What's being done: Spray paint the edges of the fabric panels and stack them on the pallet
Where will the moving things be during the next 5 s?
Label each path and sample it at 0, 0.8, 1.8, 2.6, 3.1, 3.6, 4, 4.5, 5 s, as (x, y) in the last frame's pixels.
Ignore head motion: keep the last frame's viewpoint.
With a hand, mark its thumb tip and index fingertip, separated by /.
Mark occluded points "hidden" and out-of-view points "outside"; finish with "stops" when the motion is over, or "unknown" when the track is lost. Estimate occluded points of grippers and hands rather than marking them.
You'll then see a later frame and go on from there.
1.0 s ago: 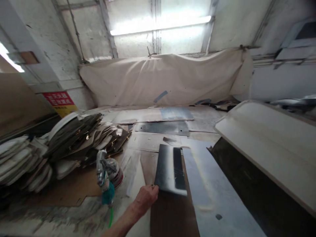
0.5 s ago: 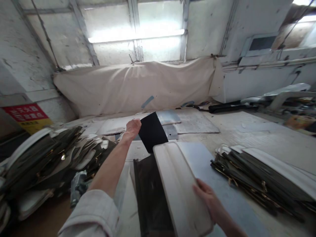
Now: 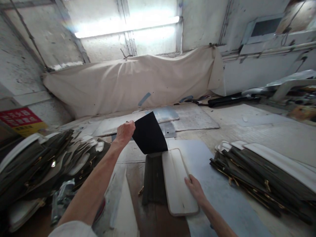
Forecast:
black masking sheet with white overspray: (150, 134) (152, 138) (141, 144) (157, 197) (155, 196) (155, 196) (157, 197) (155, 198) (156, 195)
white and olive fabric panel with zipper: (174, 181) (176, 183) (169, 185) (178, 186) (177, 180) (176, 179) (175, 179) (176, 182) (175, 181)
left hand: (133, 124)/(132, 127) (134, 130)/(133, 132) (123, 140)/(125, 140) outside outside outside outside outside outside
right hand: (185, 178)/(186, 181) (190, 181)/(188, 181) (175, 186)/(171, 181) (180, 184)/(179, 171) (173, 186)/(164, 176) (176, 197)/(166, 190) (180, 200)/(175, 184) (172, 204)/(168, 191) (174, 207)/(171, 191)

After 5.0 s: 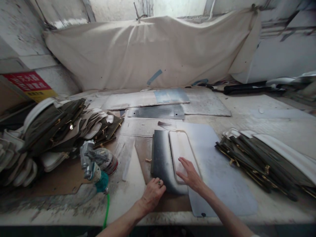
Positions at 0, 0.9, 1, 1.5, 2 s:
left hand: (162, 190)/(163, 191) (163, 191)/(166, 193) (163, 191)/(165, 194) (165, 193)/(164, 195) (168, 194)/(166, 194)
right hand: (179, 172)/(178, 160) (190, 163)/(186, 159) (187, 163)/(184, 159) (176, 166)/(174, 163) unknown

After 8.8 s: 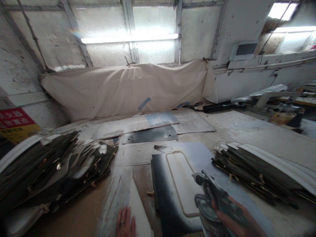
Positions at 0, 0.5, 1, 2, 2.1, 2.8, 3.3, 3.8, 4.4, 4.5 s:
left hand: (131, 219)/(130, 210) (132, 219)/(129, 210) (133, 219)/(129, 210) (130, 222)/(128, 211) (130, 222)/(128, 211) (131, 224)/(128, 212) (132, 224)/(128, 212) (130, 225)/(128, 213) stops
right hand: (216, 208)/(214, 210) (228, 211)/(225, 207) (234, 213)/(232, 209) (219, 233)/outside (222, 234)/outside outside/(240, 235) outside outside outside outside

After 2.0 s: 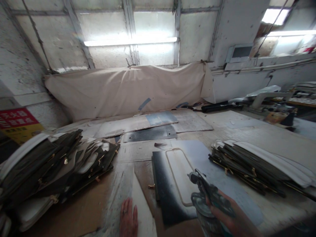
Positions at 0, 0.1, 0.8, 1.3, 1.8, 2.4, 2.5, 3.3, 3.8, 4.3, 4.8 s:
left hand: (134, 209)/(131, 200) (134, 209)/(131, 200) (135, 210)/(132, 201) (135, 209)/(132, 201) (134, 211)/(131, 201) (133, 212)/(130, 202) (133, 212)/(131, 202) (134, 212)/(131, 202) (133, 213)/(131, 203) (130, 215)/(130, 205) outside/(133, 233)
right hand: (209, 204)/(212, 208) (212, 204)/(214, 209) (228, 207)/(227, 206) (237, 219)/(233, 215) (226, 230)/(226, 229) outside outside unknown

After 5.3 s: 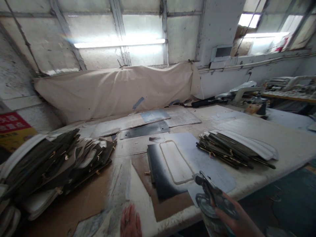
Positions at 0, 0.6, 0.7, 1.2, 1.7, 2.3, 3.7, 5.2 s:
left hand: (136, 217)/(134, 206) (137, 219)/(134, 207) (136, 219)/(133, 207) (135, 222)/(132, 209) (135, 222)/(132, 210) (137, 222)/(134, 210) stops
right hand: (212, 206)/(208, 201) (224, 217)/(221, 209) (223, 221)/(219, 213) (214, 234)/(211, 228) outside/(210, 231) outside/(231, 233) outside outside

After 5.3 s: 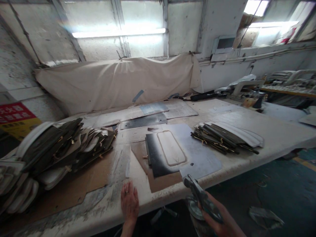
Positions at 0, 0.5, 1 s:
right hand: (199, 208)/(196, 205) (201, 202)/(199, 200) (208, 195)/(203, 187)

